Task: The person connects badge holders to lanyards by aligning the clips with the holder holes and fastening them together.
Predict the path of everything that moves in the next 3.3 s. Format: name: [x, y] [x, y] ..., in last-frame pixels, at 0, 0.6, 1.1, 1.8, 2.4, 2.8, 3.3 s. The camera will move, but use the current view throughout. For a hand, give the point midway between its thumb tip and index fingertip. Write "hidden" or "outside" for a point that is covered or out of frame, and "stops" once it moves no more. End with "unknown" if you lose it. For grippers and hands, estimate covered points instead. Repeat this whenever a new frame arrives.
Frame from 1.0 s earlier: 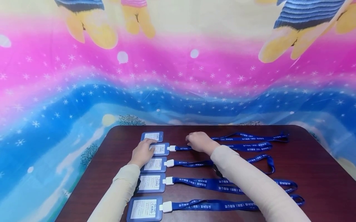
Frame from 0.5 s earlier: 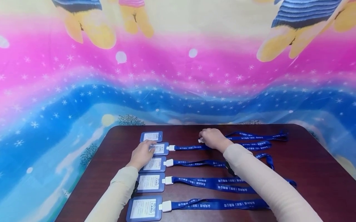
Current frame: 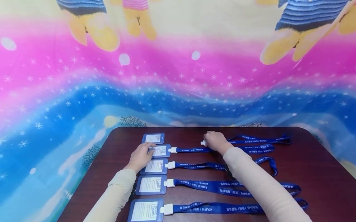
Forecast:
blue badge holder with white card: [154, 139] [154, 139] [157, 138] [164, 138] stops
blue lanyard with white clip: [248, 139] [249, 139] [248, 139] [248, 139] [240, 139] [224, 138] [216, 137]
left hand: [156, 149] [156, 141] [157, 137] [166, 137] stops
right hand: [207, 144] [207, 142] [206, 142] [206, 142] [198, 141] [184, 137] [176, 136]

